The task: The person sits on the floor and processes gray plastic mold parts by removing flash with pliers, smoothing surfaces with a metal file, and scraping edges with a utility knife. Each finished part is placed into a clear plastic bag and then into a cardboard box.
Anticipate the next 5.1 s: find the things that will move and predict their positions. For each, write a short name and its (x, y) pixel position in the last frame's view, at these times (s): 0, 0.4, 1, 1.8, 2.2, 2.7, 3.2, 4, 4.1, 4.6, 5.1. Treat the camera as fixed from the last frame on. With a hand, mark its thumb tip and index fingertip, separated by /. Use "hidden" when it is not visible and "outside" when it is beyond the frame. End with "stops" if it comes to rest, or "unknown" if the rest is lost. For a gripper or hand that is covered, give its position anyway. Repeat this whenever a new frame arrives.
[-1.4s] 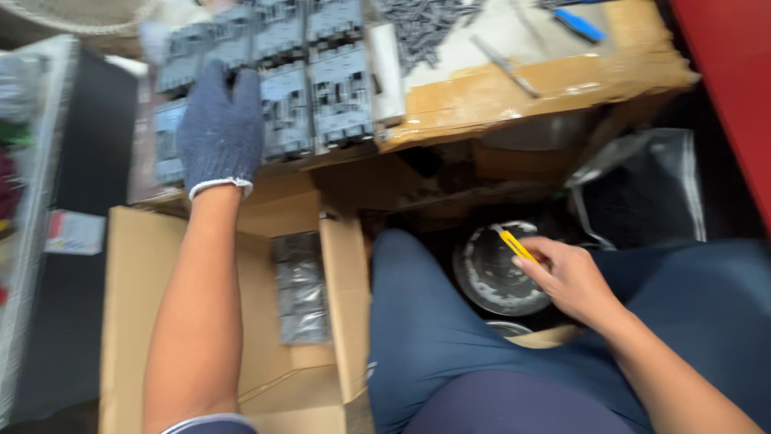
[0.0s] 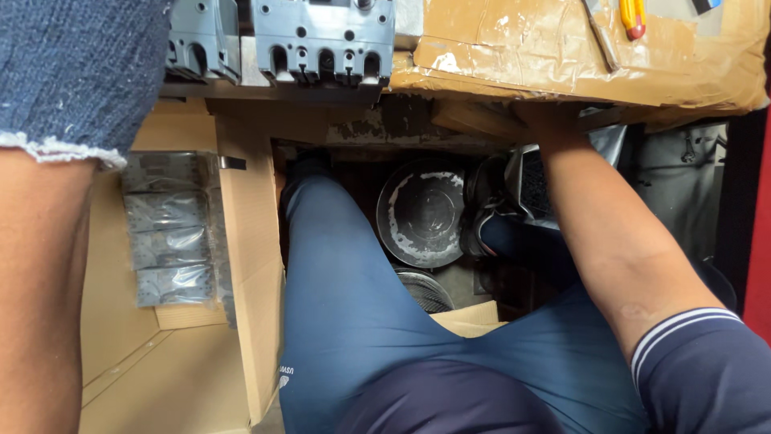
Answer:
clear plastic bag with white print: hidden (519, 122) (543, 265) (515, 274) (499, 261) (484, 261) (539, 251) (508, 233) (500, 222) (499, 235) (490, 263)
gray plastic molded part: (200, 39) (200, 39) outside (439, 270) (439, 259) (445, 270) (466, 341) (454, 320) (447, 302) (446, 289) (455, 280)
right hand: (511, 65)/(518, 39) (553, 120)/(547, 114) (581, 251)/(542, 249) (541, 255)/(504, 249) (535, 279)/(504, 264) (501, 265)/(488, 268) (583, 236)/(546, 235) (521, 255)/(488, 256) (529, 257)/(514, 252) (486, 300)/(502, 304) (486, 278)/(494, 294)

